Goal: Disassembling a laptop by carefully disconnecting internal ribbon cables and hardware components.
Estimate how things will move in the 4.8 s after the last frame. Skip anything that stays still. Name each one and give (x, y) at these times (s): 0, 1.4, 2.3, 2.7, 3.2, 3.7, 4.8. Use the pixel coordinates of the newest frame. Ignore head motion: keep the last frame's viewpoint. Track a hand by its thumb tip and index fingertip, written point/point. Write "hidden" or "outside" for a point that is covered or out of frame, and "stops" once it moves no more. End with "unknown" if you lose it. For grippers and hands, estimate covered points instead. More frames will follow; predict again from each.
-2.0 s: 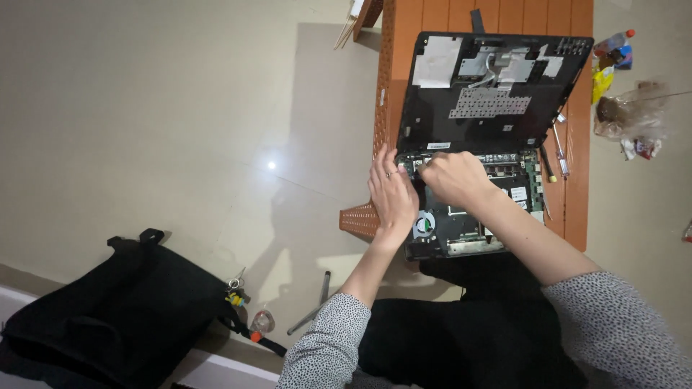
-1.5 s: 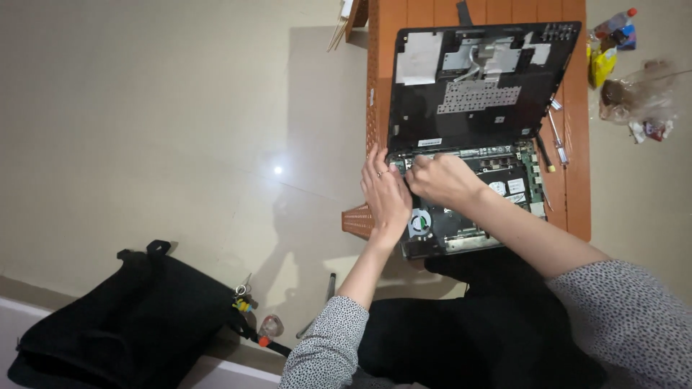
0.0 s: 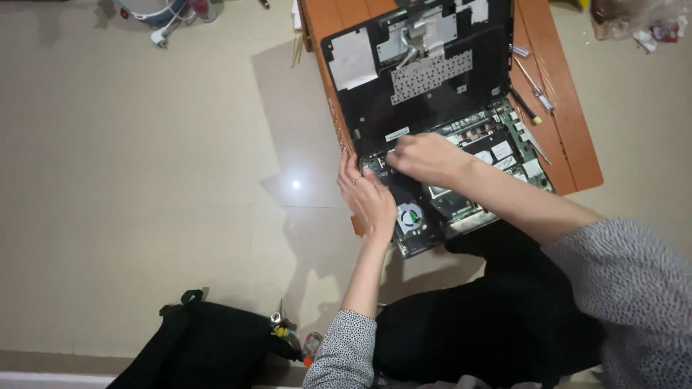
clear purple-handled screwdriver: (536, 89) (536, 89) (542, 86) (550, 86) (547, 80) stops
black screwdriver with blue cap: (385, 162) (524, 92) (518, 104) (518, 104) (518, 104) (518, 104) (515, 98)
right hand: (402, 162)/(404, 161) (518, 102)/(515, 84) (548, 96)/(548, 97) (546, 110)/(549, 101) (540, 102)/(542, 97) (548, 94)/(548, 94) (521, 110)/(526, 107)

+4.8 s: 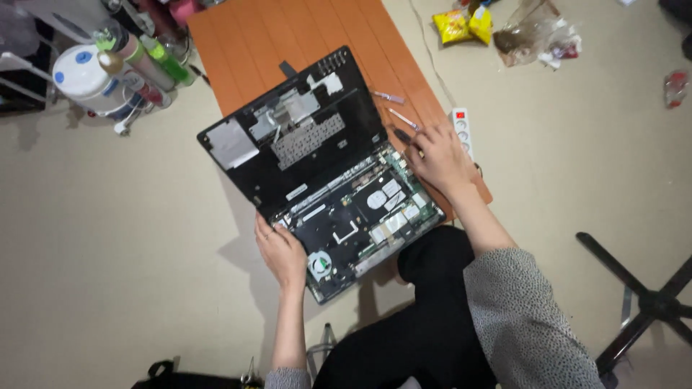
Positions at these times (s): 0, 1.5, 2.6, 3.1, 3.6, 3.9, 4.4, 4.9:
clear purple-handled screwdriver: (407, 121) (409, 106) (320, 223) (323, 224) (317, 219) (321, 212) (321, 218) (321, 221)
left hand: (279, 225)/(261, 212) (280, 228)/(264, 213) (281, 228)/(265, 212) (283, 227)/(267, 211) (290, 226)/(272, 212) stops
right hand: (411, 147)/(415, 144) (424, 120)/(428, 114) (332, 219)/(326, 218) (336, 223)/(327, 223) (334, 223)/(328, 220) (345, 221)/(333, 209) (333, 219)/(338, 219) (333, 220)/(333, 224)

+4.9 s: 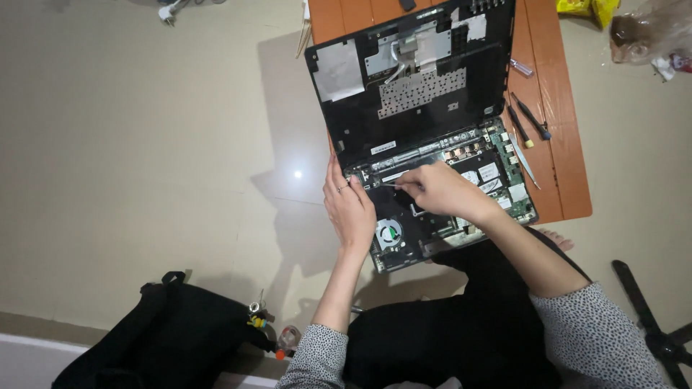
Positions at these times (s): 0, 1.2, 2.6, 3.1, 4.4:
right hand: (408, 188)/(402, 191) (408, 186)/(398, 183) (397, 186)/(391, 193) (397, 190)/(392, 194) (391, 189)/(393, 196)

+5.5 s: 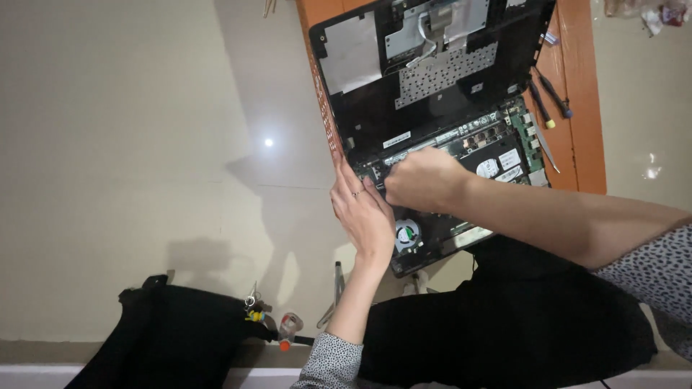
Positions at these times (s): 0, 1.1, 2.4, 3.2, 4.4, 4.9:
clear purple-handled screwdriver: hidden (395, 183) (394, 190) hidden (387, 181) (406, 173)
right hand: (405, 184)/(411, 188) (411, 186)/(401, 198) (409, 191)/(399, 202) (407, 193)/(409, 192) (403, 185)/(394, 180) (416, 182)/(409, 175)

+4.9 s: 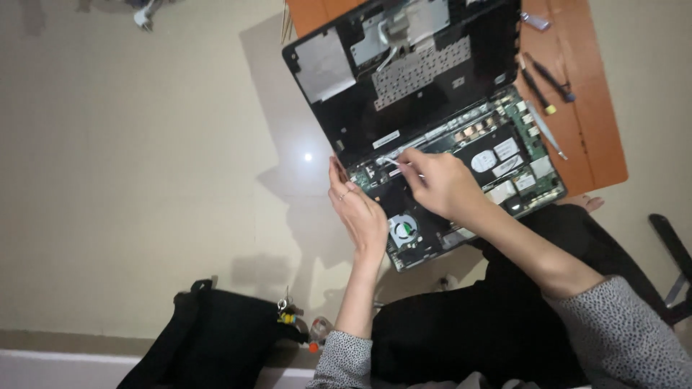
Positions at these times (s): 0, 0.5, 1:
clear purple-handled screwdriver: (398, 163) (565, 81) (593, 68)
right hand: (408, 170)/(402, 165) (567, 98)/(565, 83) (591, 89)/(597, 62)

